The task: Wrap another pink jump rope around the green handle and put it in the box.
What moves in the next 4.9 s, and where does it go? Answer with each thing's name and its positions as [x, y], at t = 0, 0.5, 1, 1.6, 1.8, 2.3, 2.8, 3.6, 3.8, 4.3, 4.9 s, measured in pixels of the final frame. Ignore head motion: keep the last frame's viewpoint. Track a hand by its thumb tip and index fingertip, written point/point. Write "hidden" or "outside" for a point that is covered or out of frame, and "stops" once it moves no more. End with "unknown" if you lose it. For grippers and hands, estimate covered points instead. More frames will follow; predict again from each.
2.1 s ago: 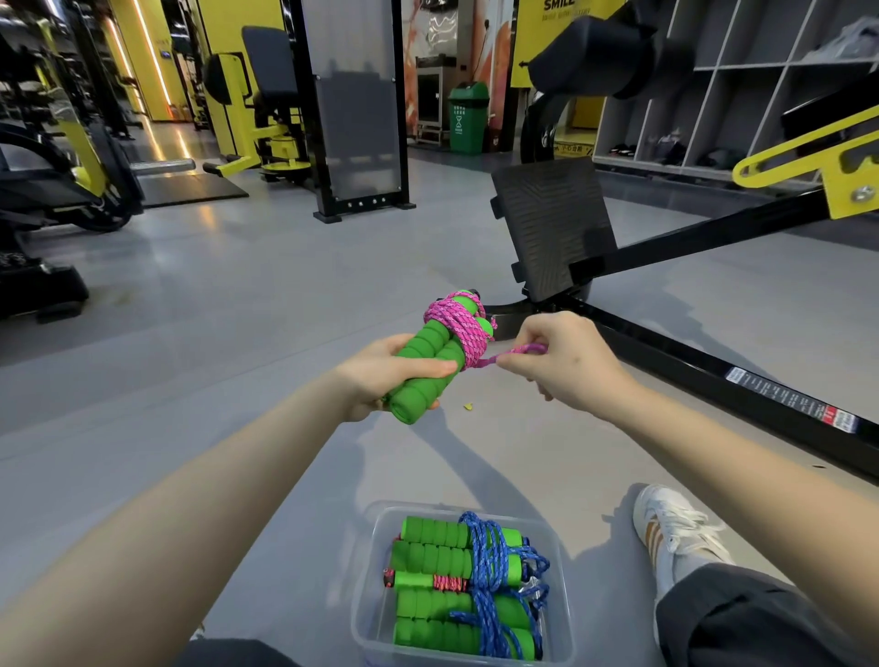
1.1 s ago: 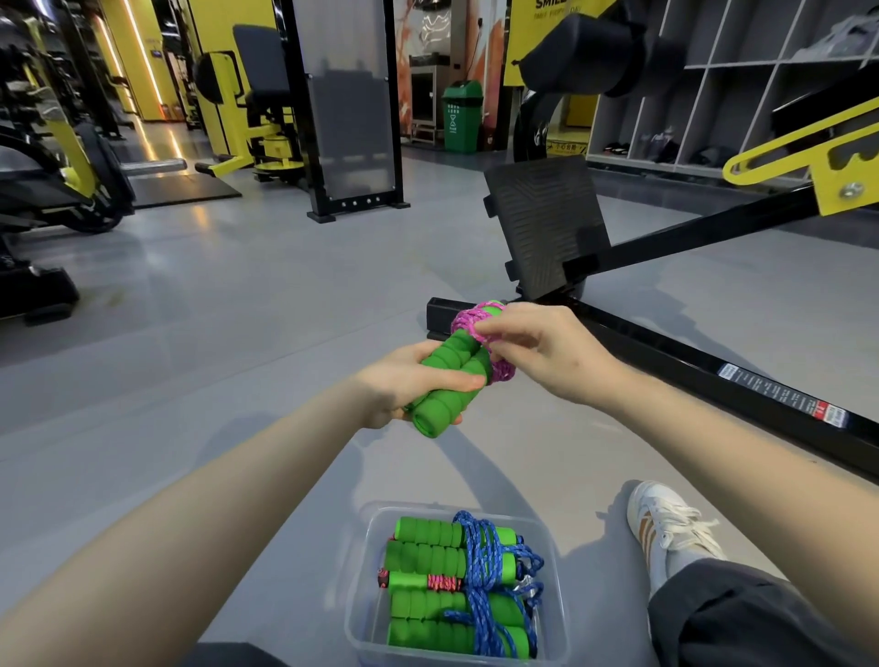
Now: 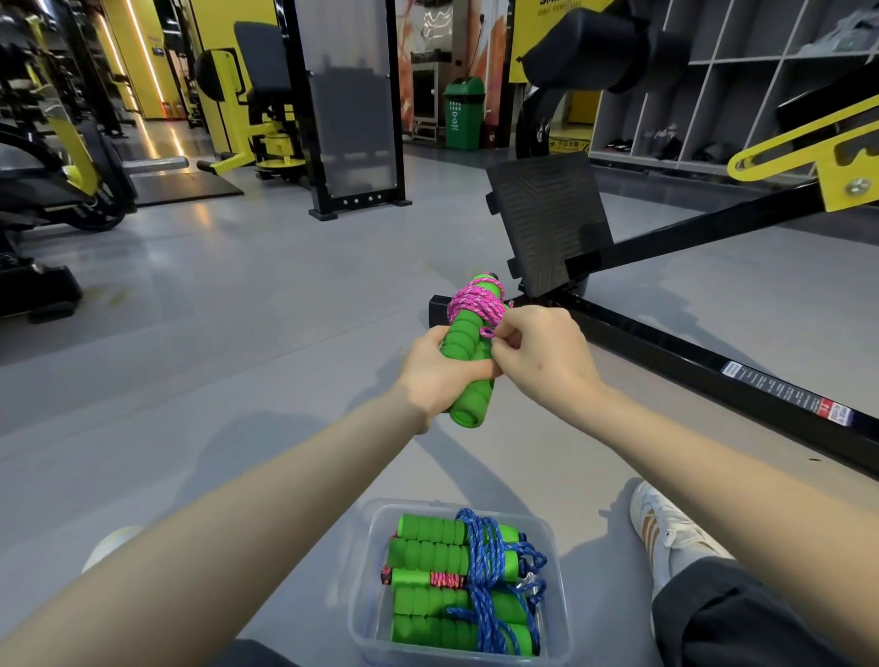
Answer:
pink jump rope with green handles: [471, 344] [470, 346] [465, 347] [460, 335] [457, 337] [464, 349] [463, 347] [472, 379] [486, 403] [439, 583] [443, 605]
left hand: [504, 367]/[480, 343] [507, 370]/[480, 340] [499, 376]/[477, 342] [493, 360]/[471, 329] [490, 364]/[469, 332] [498, 374]/[482, 357] [492, 361]/[484, 346] [514, 439]/[500, 399] [511, 485]/[503, 462] [400, 571]/[411, 496] [411, 630]/[420, 570]
right hand: [503, 331]/[499, 338] [504, 328]/[497, 328] [487, 340]/[486, 343] [478, 321]/[471, 323] [480, 332]/[470, 322] [485, 325]/[484, 333] [473, 335]/[480, 327] [457, 363]/[450, 396] [450, 415]/[452, 431] [464, 640]/[444, 526] outside/[474, 585]

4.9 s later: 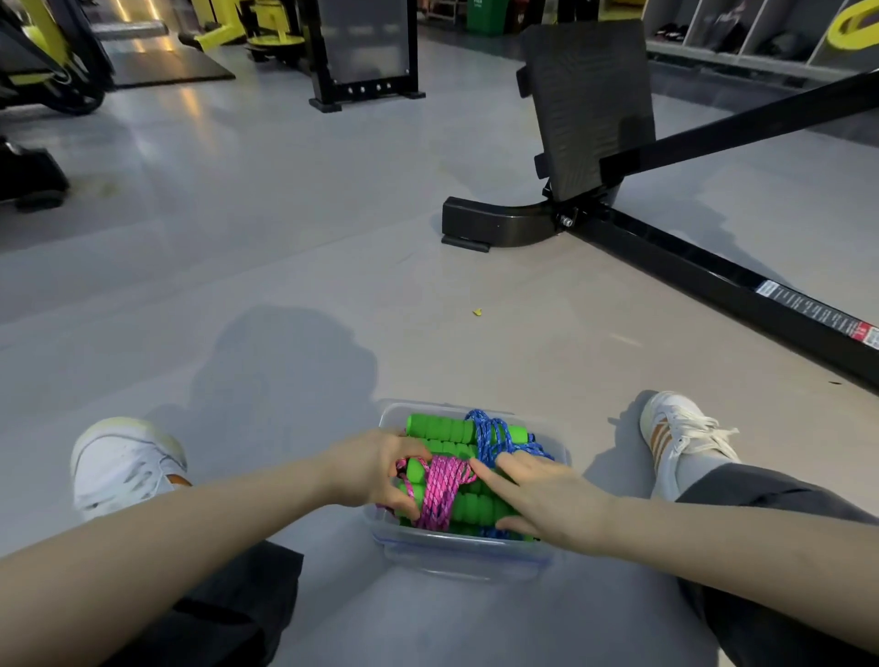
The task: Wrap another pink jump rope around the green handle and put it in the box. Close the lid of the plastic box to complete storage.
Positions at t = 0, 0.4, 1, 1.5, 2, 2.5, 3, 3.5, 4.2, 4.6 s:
pink jump rope with green handles: [450, 494] [451, 499] [456, 490] [384, 389] [366, 392] [400, 427] [448, 449] [448, 449] [478, 456] [484, 462]
clear plastic box: [470, 490] [470, 490] [467, 482] [388, 378] [366, 384] [400, 422] [452, 442] [452, 442] [456, 463] [458, 465]
clear plastic lid with blue rim: [470, 520] [470, 520] [470, 520] [470, 520] [462, 513] [494, 359] [451, 396] [454, 416] [458, 453] [458, 457]
left hand: [420, 513]/[429, 462] [410, 520]/[421, 469] [390, 440]/[380, 445] [294, 401]/[291, 385] [276, 403]/[270, 389] [333, 431]/[319, 421] [335, 422]/[348, 429] [435, 406]/[407, 365] [408, 433]/[384, 447] [425, 439]/[401, 418]
right hand: [504, 558]/[482, 478] [497, 522]/[491, 486] [570, 480]/[565, 484] [511, 420]/[503, 416] [506, 457]/[498, 452] [557, 340]/[548, 333] [508, 370]/[493, 362] [494, 470]/[483, 442] [509, 417]/[531, 407] [521, 428]/[528, 415]

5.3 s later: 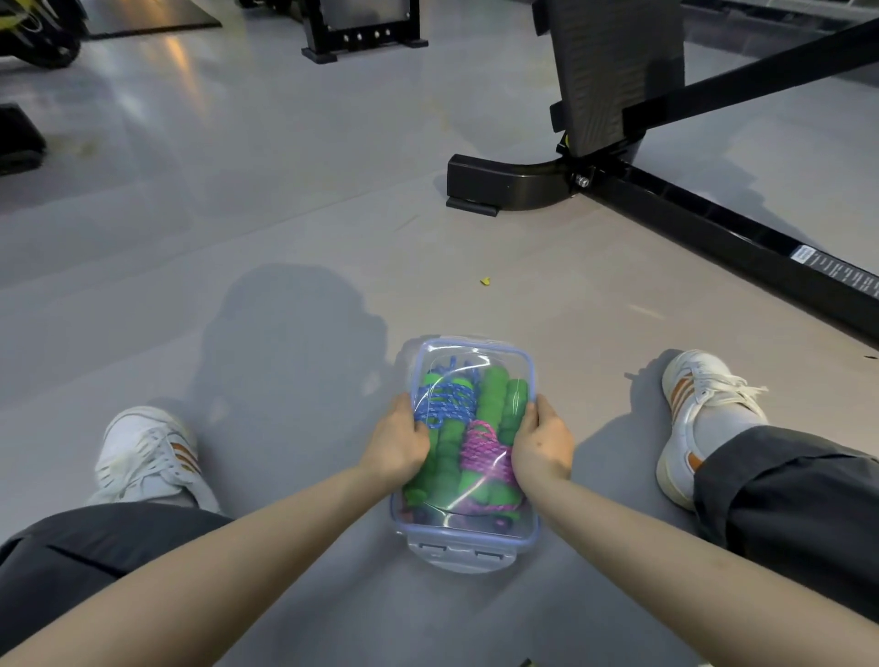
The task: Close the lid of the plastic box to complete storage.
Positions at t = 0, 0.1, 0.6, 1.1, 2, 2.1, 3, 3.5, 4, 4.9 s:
pink jump rope with green handles: [492, 444] [492, 444] [492, 444] [492, 444] [492, 444] [492, 444] [489, 476] [492, 482] [490, 479] [480, 430]
clear plastic box: [467, 447] [467, 447] [467, 447] [467, 447] [467, 447] [467, 447] [459, 473] [459, 485] [466, 476] [465, 468]
clear plastic lid with blue rim: [467, 440] [467, 440] [467, 441] [466, 443] [465, 443] [466, 441] [459, 468] [459, 479] [466, 469] [465, 459]
left hand: [415, 423]/[419, 407] [416, 425]/[431, 404] [426, 415]/[429, 395] [490, 562]/[488, 459] [505, 523]/[494, 432] [473, 428]/[436, 381] [442, 364]/[432, 343] [472, 364]/[474, 354] [403, 437]/[411, 441] [414, 454]/[370, 416]
right hand: [537, 402]/[528, 404] [538, 404]/[527, 405] [530, 403]/[523, 415] [536, 402]/[524, 420] [531, 411]/[526, 428] [534, 409]/[524, 432] [510, 374]/[517, 347] [493, 360]/[499, 368] [537, 441]/[536, 433] [485, 452]/[494, 402]

